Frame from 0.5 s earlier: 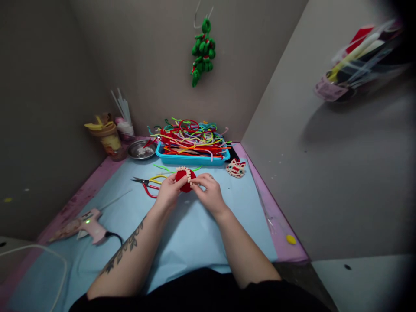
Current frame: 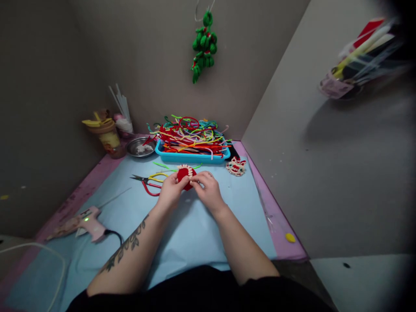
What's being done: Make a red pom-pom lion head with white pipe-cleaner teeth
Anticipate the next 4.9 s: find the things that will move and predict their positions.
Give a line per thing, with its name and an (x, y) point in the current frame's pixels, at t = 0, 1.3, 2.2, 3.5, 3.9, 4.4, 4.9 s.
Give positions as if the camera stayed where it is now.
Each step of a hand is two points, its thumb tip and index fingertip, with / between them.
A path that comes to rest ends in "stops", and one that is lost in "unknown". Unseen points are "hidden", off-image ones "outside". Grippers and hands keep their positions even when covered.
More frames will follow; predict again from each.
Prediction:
left hand: (191, 177)/(191, 174) (186, 173)/(185, 169) (187, 169)/(185, 169) (179, 168)/(175, 168) (177, 167)/(175, 167) (182, 171)/(180, 169) (185, 173)/(180, 172)
right hand: (193, 181)/(189, 181) (198, 176)/(196, 177) (194, 178)/(193, 181) (189, 182)/(192, 180) (188, 181)/(193, 180) (195, 177)/(198, 176) (196, 177)/(198, 176)

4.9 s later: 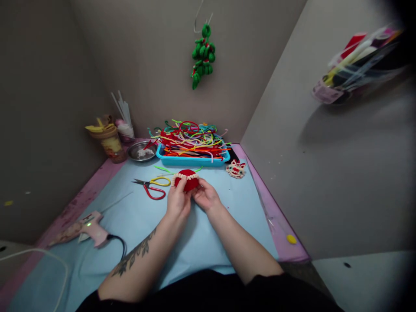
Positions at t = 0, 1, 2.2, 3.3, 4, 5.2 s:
red lion head with white coiled trim: (187, 180) (192, 188) (186, 180) (187, 181) (188, 182) (191, 183)
left hand: (187, 176)/(182, 175) (191, 185)/(192, 173) (193, 180)/(189, 174) (191, 176)/(183, 171) (192, 177)/(183, 172) (195, 180)/(189, 172)
right hand: (197, 180)/(199, 179) (201, 181)/(205, 182) (196, 184)/(193, 180) (194, 185)/(191, 185) stops

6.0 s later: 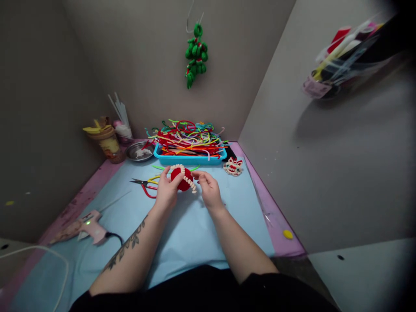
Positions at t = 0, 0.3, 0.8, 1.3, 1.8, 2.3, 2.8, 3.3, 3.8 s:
red lion head with white coiled trim: (181, 178) (181, 176) (218, 163) (213, 166) (211, 168) (205, 169) (192, 177) (178, 174) (181, 175)
left hand: (183, 172)/(172, 166) (185, 175)/(160, 165) (188, 189)/(189, 180) (194, 199)/(185, 196) (189, 198)/(184, 195) (189, 180)/(183, 189) (188, 179)/(191, 182) (179, 176)/(179, 171) (181, 177)/(182, 171)
right hand: (201, 174)/(193, 173) (197, 173)/(194, 173) (227, 166)/(226, 159) (222, 166)/(221, 160) (220, 167)/(218, 162) (214, 168)/(212, 164) (201, 173)/(199, 169) (195, 177)/(197, 170) (198, 176)/(197, 173)

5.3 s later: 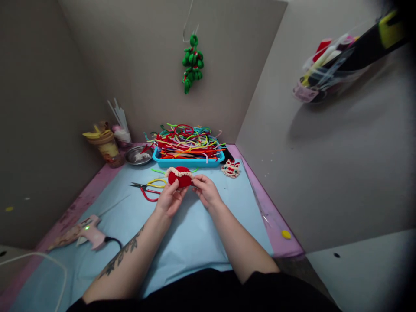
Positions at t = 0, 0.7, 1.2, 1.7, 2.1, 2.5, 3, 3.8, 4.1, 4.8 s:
red lion head with white coiled trim: (180, 178) (189, 179) (193, 182) (193, 185) (189, 191) (186, 191) (187, 189) (192, 183) (191, 181) (191, 177)
left hand: (179, 179)/(179, 172) (189, 185)/(188, 180) (177, 185)/(171, 173) (162, 173)/(162, 178) (188, 193)/(189, 184) (185, 187)/(186, 183) (184, 186)/(185, 182) (175, 178)/(175, 172) (170, 177)/(171, 186) (186, 189)/(176, 170)
right hand: (192, 180)/(195, 180) (200, 178)/(201, 174) (201, 177)/(203, 176) (201, 178)/(203, 178) (192, 183)/(193, 182) (186, 185)/(185, 182) (187, 184)/(189, 184) (200, 176)/(202, 177) unknown

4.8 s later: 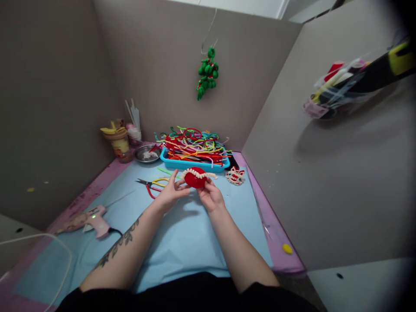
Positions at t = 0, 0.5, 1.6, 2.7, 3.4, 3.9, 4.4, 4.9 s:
red lion head with white coiled trim: (196, 179) (185, 180) (187, 184) (191, 186) (188, 178) (190, 177) stops
left hand: (190, 190)/(182, 170) (185, 181)/(177, 171) (188, 184)/(178, 170) (193, 194)/(191, 180) (189, 190)/(191, 187) (187, 186)/(186, 180) (189, 188)/(184, 186) (188, 191)/(187, 190)
right hand: (202, 182)/(207, 179) (210, 181)/(210, 179) (196, 184)/(193, 182) (196, 184)/(194, 181) (198, 185)/(195, 186) (197, 186)/(200, 177) (198, 190)/(196, 188) (198, 190)/(195, 191)

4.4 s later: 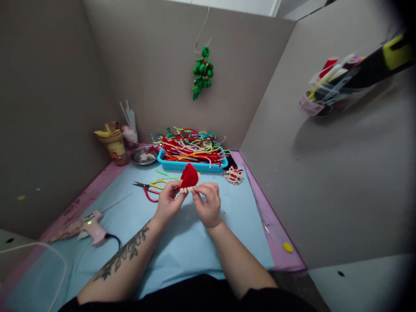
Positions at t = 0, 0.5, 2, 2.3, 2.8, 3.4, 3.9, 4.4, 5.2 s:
red lion head with white coiled trim: (189, 178) (188, 179) (181, 181) (178, 178) (183, 182) (186, 181) (188, 180) (187, 184) (189, 184)
left hand: (186, 191)/(182, 188) (186, 194)/(185, 192) (180, 182)/(178, 181) (176, 184)/(173, 175) (181, 183)/(183, 180) (186, 188)/(184, 179) (182, 183)/(184, 183) stops
right hand: (196, 192)/(194, 190) (196, 192)/(193, 193) (206, 186)/(203, 179) (196, 186)/(195, 180) (197, 184)/(197, 182) (196, 185)/(195, 179) stops

